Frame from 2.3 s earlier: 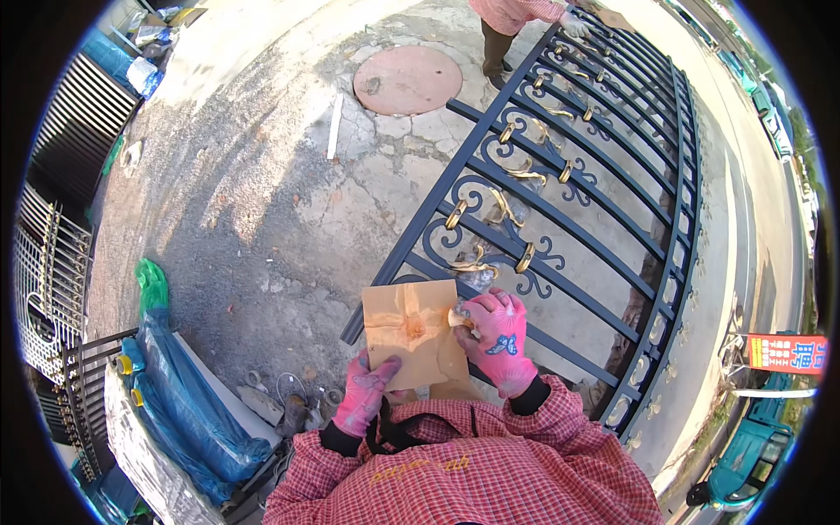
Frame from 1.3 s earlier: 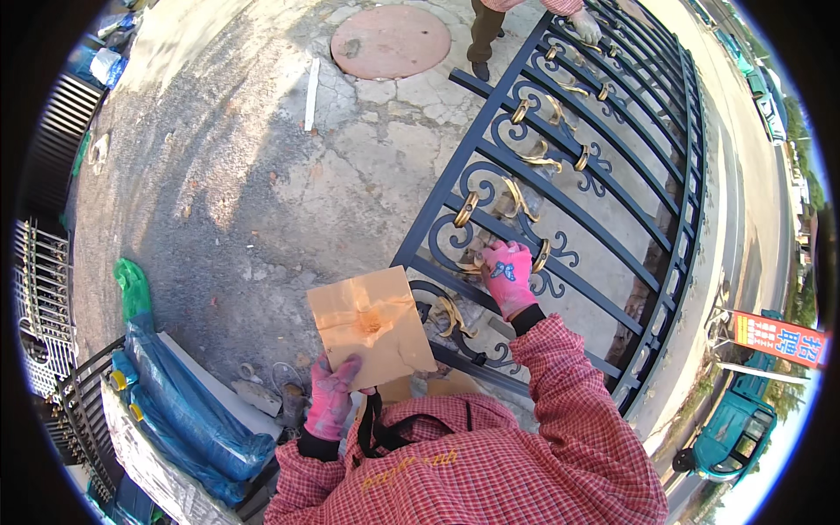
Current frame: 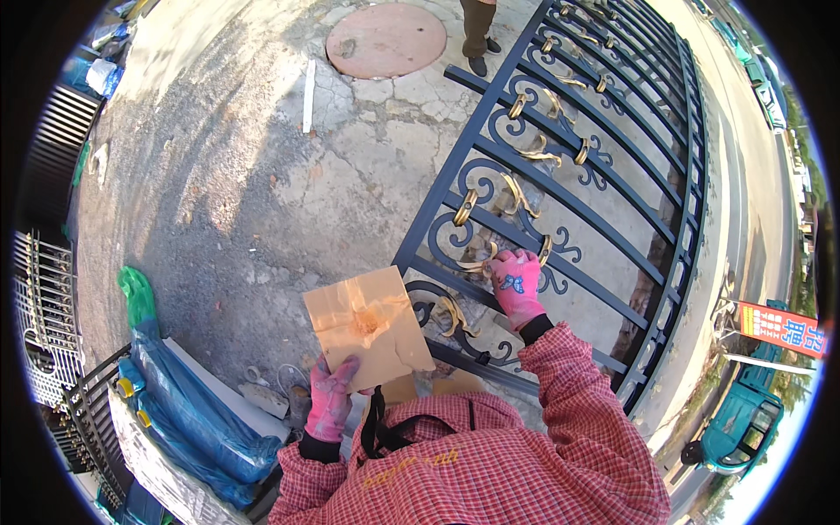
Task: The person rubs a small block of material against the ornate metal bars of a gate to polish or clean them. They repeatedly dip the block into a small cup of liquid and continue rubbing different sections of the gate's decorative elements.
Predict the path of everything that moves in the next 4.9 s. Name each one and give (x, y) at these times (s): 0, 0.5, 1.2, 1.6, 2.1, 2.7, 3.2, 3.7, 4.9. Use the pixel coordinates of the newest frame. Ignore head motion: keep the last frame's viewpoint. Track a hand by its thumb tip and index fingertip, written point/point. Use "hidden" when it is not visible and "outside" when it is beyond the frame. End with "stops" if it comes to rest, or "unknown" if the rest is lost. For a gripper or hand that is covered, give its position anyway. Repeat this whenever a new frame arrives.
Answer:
paint-stained cardboard square: (367, 327) (347, 319) (336, 293) (349, 253) (350, 159) (406, 133) (422, 112) (424, 109) (465, 70)
small orange and white sponge block: (490, 266) (505, 273) (368, 304) (448, 295) (495, 293) (509, 283) (510, 282) (544, 271) (488, 78)
left hand: (353, 359)/(352, 348) (332, 352)/(333, 338) (306, 315)/(311, 297) (312, 264)/(320, 249) (314, 154)/(327, 153) (377, 124)/(384, 121) (396, 97)/(399, 101) (395, 96)/(400, 98) (442, 54)/(445, 64)
right hand: (492, 272)/(489, 268) (507, 282)/(507, 271) (370, 319)/(376, 305) (447, 303)/(458, 295) (495, 294)/(495, 299) (507, 286)/(514, 287) (505, 292)/(508, 286) (543, 274)/(548, 274) (476, 84)/(489, 77)

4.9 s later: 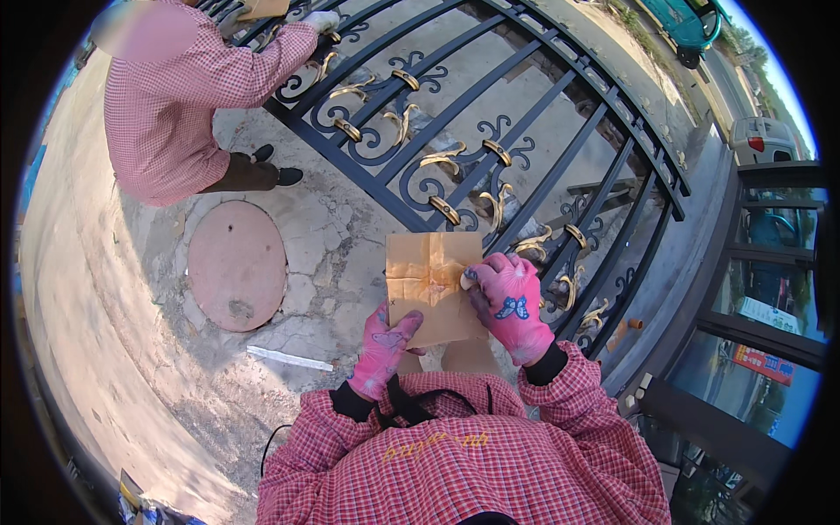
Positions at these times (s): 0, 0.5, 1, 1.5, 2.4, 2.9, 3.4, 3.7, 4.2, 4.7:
paint-stained cardboard square: (433, 287) (407, 291) (412, 300) (412, 301) (410, 302) (404, 302) (407, 302) (466, 294) (563, 418) (611, 440)
small orange and white sponge block: (467, 280) (558, 244) (538, 234) (540, 236) (541, 255) (524, 224) (495, 235) (547, 332) hidden hidden
left hand: (417, 314)/(413, 302) (396, 321)/(387, 310) (407, 332)/(393, 319) (406, 331)/(395, 320) (404, 328)/(392, 318) (399, 333)/(389, 323) (400, 332)/(389, 319) (448, 318)/(439, 298) (550, 421)/(545, 409) (602, 445)/(597, 435)
right hand: (472, 294)/(470, 280) (563, 244)/(564, 234) (546, 236)/(541, 232) (547, 232)/(544, 230) (544, 262)/(544, 260) (529, 227)/(529, 220) (501, 243)/(500, 233) (547, 338)/(549, 330) (564, 423)/(562, 416) (598, 438)/(597, 435)

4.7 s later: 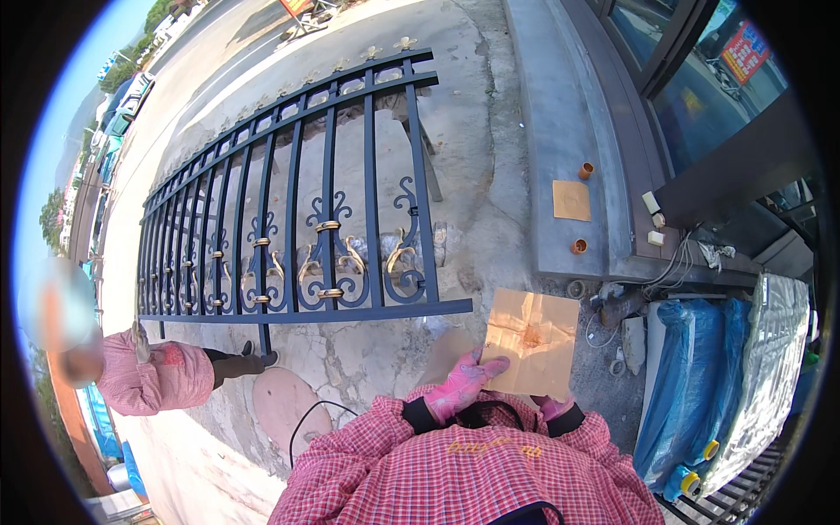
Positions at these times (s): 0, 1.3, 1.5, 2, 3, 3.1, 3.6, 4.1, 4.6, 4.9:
paint-stained cardboard square: (530, 343) (392, 272) (399, 265) (390, 261) (435, 314) (436, 314) (438, 311) (399, 261) (375, 221) (373, 227)
small orange and white sponge block: hidden hidden hidden hidden (367, 206) (375, 216) (395, 215) (372, 211) hidden hidden
left hand: (501, 362)/(505, 351) (407, 287)/(408, 292) (417, 277)/(415, 285) (406, 274)/(405, 280) (457, 309)/(456, 316) (458, 312)/(458, 319) (461, 308)/(459, 316) (423, 258)/(422, 269) (395, 221)/(395, 234) (398, 230)/(395, 241)
right hand: (519, 350)/(513, 348) (426, 158)/(430, 172) (419, 161)/(424, 173) (404, 231)/(400, 244) (365, 199)/(365, 206) (373, 208)/(372, 216) (385, 209)/(383, 220) (368, 204)/(367, 214) (375, 220)/(381, 239) (377, 218)/(378, 235)

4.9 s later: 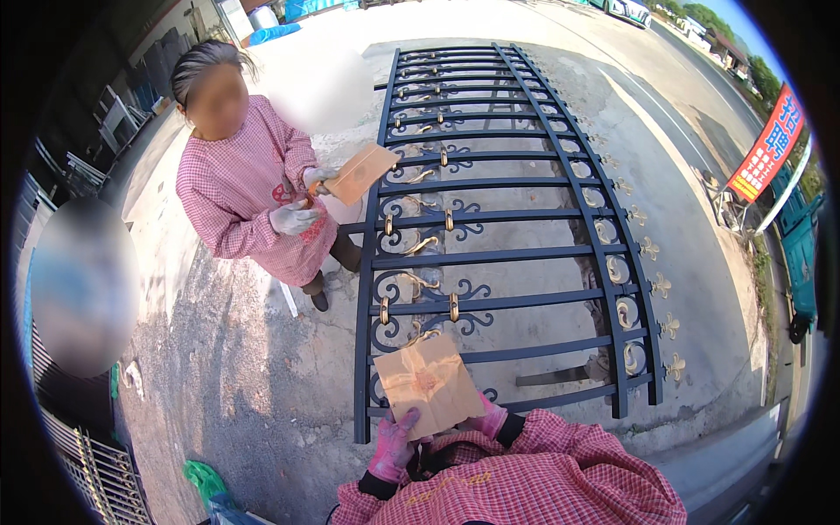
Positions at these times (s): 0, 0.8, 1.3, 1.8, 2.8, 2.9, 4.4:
paint-stained cardboard square: (428, 383) (393, 405) (419, 401) (439, 394) (452, 404) (454, 405) (356, 401)
left hand: (414, 412)/(413, 401) (385, 433)/(383, 422) (413, 430)/(406, 417) (432, 424)/(427, 412) (447, 432)/(442, 421) (448, 432)/(443, 422) (352, 430)/(349, 420)
right hand: (446, 379)/(432, 376) (525, 350)/(530, 359) (517, 365)/(517, 374) (581, 396)/(586, 399) (588, 374)/(590, 389) (587, 374)/(589, 388) (564, 411)/(562, 415)

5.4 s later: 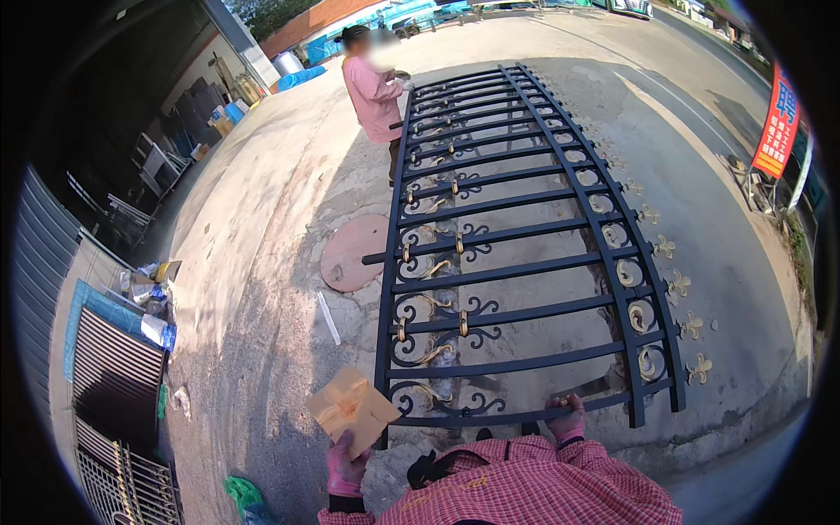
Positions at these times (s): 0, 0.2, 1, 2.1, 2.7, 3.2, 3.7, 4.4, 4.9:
paint-stained cardboard square: (352, 411) (348, 407) (327, 412) (291, 431) (311, 427) (301, 461) (304, 501) (310, 430) (327, 409)
black ornate metal gate panel: (488, 190) (493, 195) (494, 190) (541, 142) (584, 94) (485, 130) (486, 198) (503, 220) (506, 208)
left hand: (347, 434)/(345, 425) (344, 429)/(341, 419) (325, 432)/(323, 424) (297, 448)/(295, 444) (314, 445)/(315, 442) (307, 478)/(306, 473) (312, 516)/(312, 513) (309, 451)/(308, 447) (320, 430)/(324, 426)
right hand: (574, 395)/(570, 400) (572, 396)/(569, 402) (576, 397)/(572, 404) (676, 362)/(665, 369) (736, 251)/(729, 267) (463, 402)/(471, 387) (487, 427)/(491, 417) (493, 432)/(497, 419) (446, 385)/(434, 359)

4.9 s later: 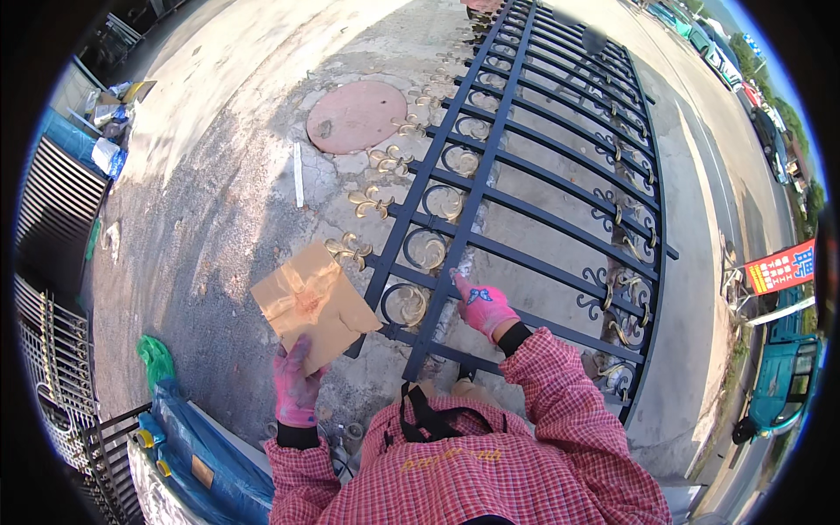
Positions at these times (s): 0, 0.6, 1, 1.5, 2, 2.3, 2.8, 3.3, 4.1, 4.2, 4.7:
paint-stained cardboard square: (314, 307) (284, 353) (320, 337) (533, 352) (618, 351) (643, 370) (656, 390) (665, 391) (687, 392) (687, 391) (689, 369)
small orange and white sponge block: hidden (434, 271) (497, 305) (580, 350) (648, 387) (670, 401) (700, 381) (697, 371) (718, 348) (720, 347) (695, 355)
left hand: (301, 339)/(302, 330) (278, 382)/(276, 373) (309, 365)/(308, 354) (519, 377)/(509, 360) (608, 366)/(600, 355) (636, 382)/(627, 372) (654, 409)/(643, 399) (664, 412)/(653, 404) (686, 414)/(676, 405) (687, 411)/(676, 403) (691, 387)/(681, 382)
right hand: (462, 311)/(456, 275) (434, 283)/(439, 264) (404, 318)/(407, 303) (536, 357)/(521, 345) (650, 397)/(646, 391) (675, 409)/(672, 394) (703, 389)/(701, 379) (704, 372)/(699, 357) (723, 355)/(713, 345) (722, 354)/(715, 343) (697, 350)/(700, 349)

